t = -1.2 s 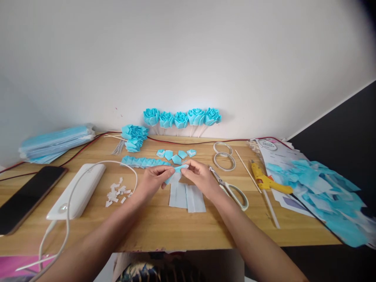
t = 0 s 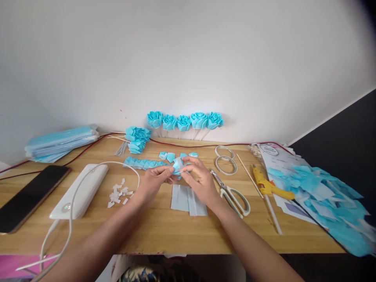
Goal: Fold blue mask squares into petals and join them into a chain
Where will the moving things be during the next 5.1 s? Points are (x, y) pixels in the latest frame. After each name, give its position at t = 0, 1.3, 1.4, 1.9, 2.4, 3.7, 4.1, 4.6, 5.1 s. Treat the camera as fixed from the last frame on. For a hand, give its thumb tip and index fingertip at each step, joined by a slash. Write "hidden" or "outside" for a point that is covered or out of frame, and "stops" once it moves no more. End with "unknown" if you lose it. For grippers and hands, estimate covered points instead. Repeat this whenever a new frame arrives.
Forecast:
light blue mask fabric square: (178, 166) (180, 169) (180, 170) (183, 170) (181, 170) (177, 177) stops
right hand: (183, 173)/(180, 173) (182, 173)/(179, 161) (182, 174)/(178, 162) (184, 172)/(184, 174) (180, 175)/(180, 174) (188, 176)/(181, 177) (187, 175)/(181, 168) (180, 177)/(178, 162) (180, 178)/(178, 163)

